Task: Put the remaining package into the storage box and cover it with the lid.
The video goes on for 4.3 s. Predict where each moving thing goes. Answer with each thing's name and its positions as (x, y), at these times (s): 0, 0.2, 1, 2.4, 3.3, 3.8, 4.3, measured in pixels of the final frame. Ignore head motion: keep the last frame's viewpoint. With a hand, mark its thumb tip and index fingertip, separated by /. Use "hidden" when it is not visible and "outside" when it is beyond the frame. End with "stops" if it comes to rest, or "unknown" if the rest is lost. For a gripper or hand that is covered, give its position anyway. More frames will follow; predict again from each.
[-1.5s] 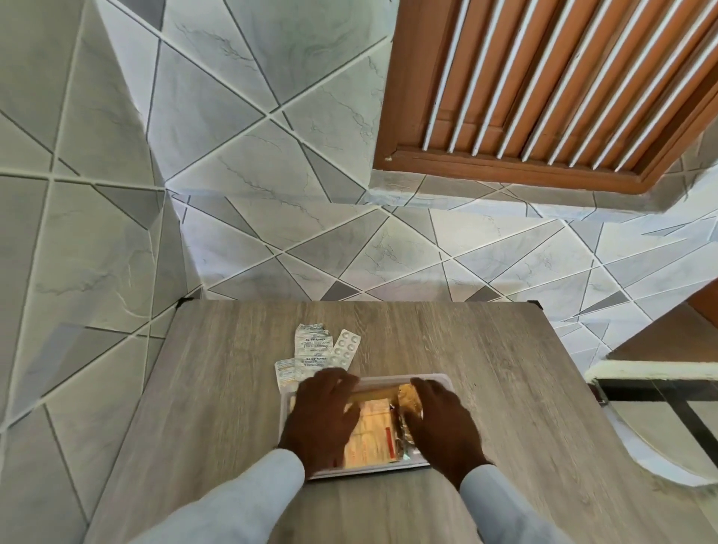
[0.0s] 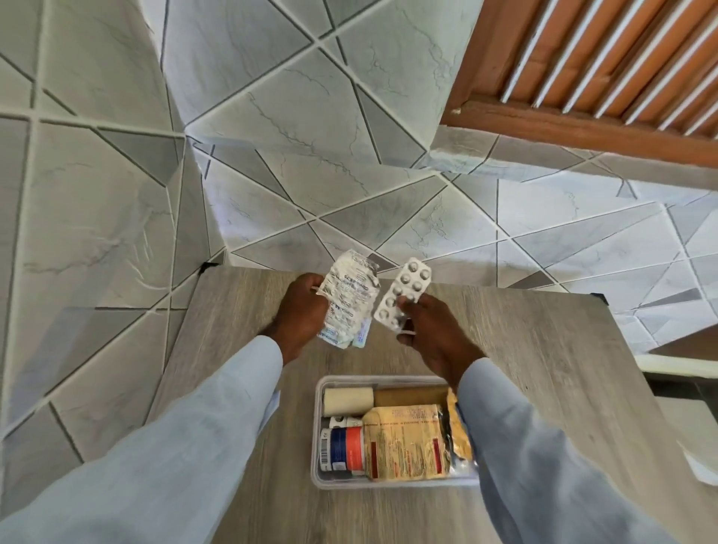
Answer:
bunch of silver foil blister packs: (348, 298) (371, 355) (389, 422) (371, 412) (371, 412) (371, 412) hidden
blister strip of round pills: (403, 294) (464, 367) (617, 535) hidden hidden hidden hidden
clear plastic storage box: (395, 432) (395, 432) (395, 432) (414, 424) (464, 397) (422, 416) (422, 469)
dark grey plastic lid: hidden hidden hidden (417, 475) (362, 415) (332, 264) (387, 431)
left hand: (324, 296)/(336, 286) (344, 341)/(362, 326) (377, 414)/(385, 384) (336, 457)/(337, 458) (277, 406)/(266, 414) (342, 279)/(336, 263) (517, 443)/(509, 389)
right hand: (399, 303)/(390, 301) (457, 360)/(446, 350) (491, 437)/(499, 402) (523, 427)/(516, 441) (571, 417)/(554, 419) (524, 427)/(512, 432) (497, 385)/(476, 406)

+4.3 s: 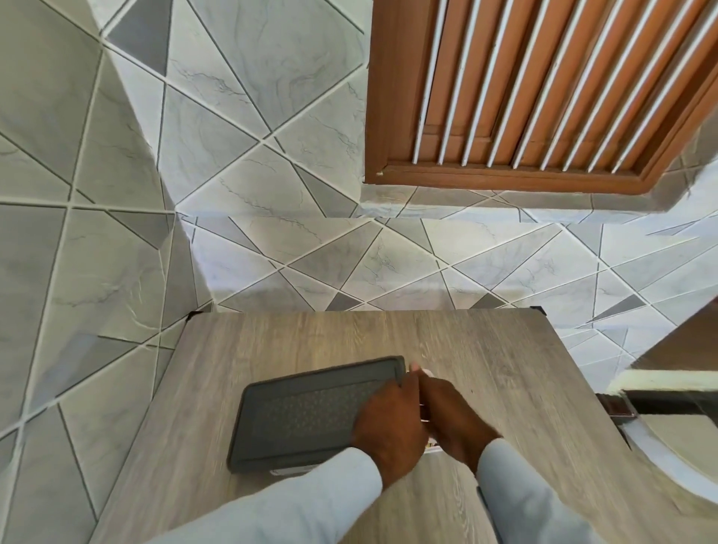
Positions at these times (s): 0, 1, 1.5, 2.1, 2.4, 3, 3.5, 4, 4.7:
dark grey plastic lid: (320, 414) (358, 418) (359, 417) (356, 417) stops
left hand: (423, 412)/(416, 370) (278, 409)/(266, 388) (282, 400)/(277, 368) (333, 401)/(321, 378) (335, 402)/(320, 378) (344, 417)/(331, 386) (357, 414)/(350, 384) (314, 397)/(298, 374) (337, 434)/(319, 401)
right hand: (410, 370)/(397, 391) (441, 393)/(439, 384) (442, 411)/(443, 396) (385, 401)/(404, 369) (384, 403)/(403, 369) (379, 407)/(399, 375) (369, 416)/(377, 384) (383, 401)/(404, 371) (377, 436)/(392, 408)

